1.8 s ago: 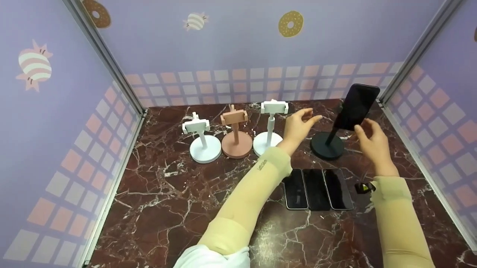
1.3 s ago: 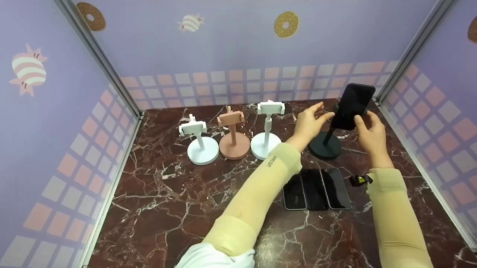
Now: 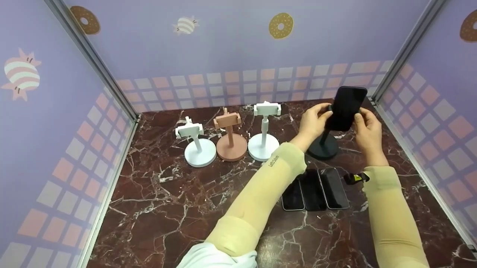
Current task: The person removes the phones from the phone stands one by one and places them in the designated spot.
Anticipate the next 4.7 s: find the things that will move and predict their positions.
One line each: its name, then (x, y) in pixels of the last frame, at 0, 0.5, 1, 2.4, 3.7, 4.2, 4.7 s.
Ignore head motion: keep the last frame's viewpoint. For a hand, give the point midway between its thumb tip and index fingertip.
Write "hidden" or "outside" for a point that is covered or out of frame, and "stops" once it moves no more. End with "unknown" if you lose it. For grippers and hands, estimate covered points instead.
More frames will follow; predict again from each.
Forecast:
dark green phone stand: (325, 138) (324, 140) (316, 145) (260, 171) stops
black smartphone: (346, 109) (345, 106) (336, 111) (267, 142) (265, 146) stops
left hand: (329, 105) (327, 103) (318, 107) (249, 141) (247, 145) stops
right hand: (352, 108) (351, 105) (343, 110) (276, 138) (273, 143) (272, 143) (272, 129)

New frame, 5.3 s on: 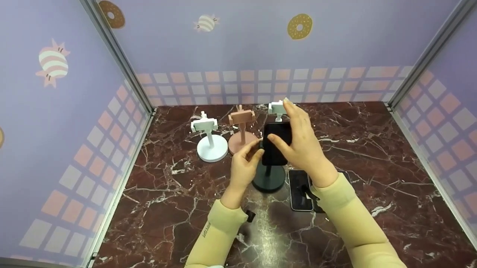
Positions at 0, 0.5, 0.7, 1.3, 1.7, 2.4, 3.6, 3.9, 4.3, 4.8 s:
right hand: (274, 116) (264, 117) (258, 120) (255, 127) (257, 128) (262, 125) (262, 126) stops

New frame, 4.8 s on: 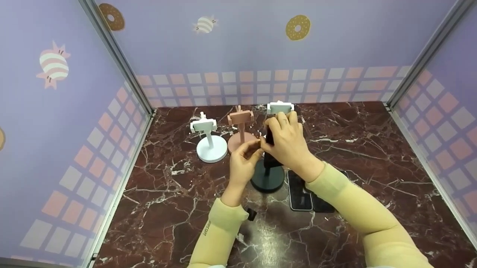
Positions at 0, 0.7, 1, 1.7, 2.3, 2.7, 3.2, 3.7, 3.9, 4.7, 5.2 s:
black smartphone: (274, 145) (274, 147) (274, 147) (275, 147) (273, 148) (272, 148) (270, 151) (271, 153) (273, 153) (282, 153) (292, 152)
right hand: (264, 127) (265, 130) (266, 130) (266, 131) (264, 133) (261, 134) (260, 138) (261, 141) (263, 141) (273, 141) (284, 139)

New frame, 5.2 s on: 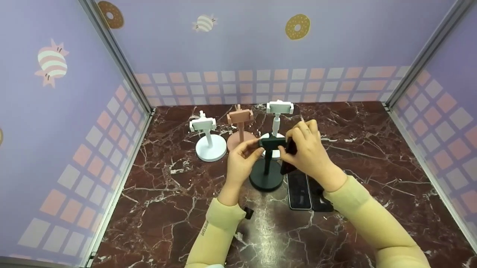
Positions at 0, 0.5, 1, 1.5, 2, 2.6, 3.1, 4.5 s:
dark green phone stand: (267, 165) (267, 164) (267, 164) (267, 165) (268, 164) (269, 162) (280, 156) (311, 139)
black smartphone: (291, 151) (304, 151) (315, 152) (325, 155) (334, 160) (347, 165) (359, 172) (364, 185)
left hand: (259, 142) (259, 144) (264, 145) (267, 152) (267, 152) (269, 149) (282, 140) (315, 122)
right hand: (283, 138) (297, 137) (308, 136) (319, 139) (327, 142) (339, 146) (349, 151) (348, 166)

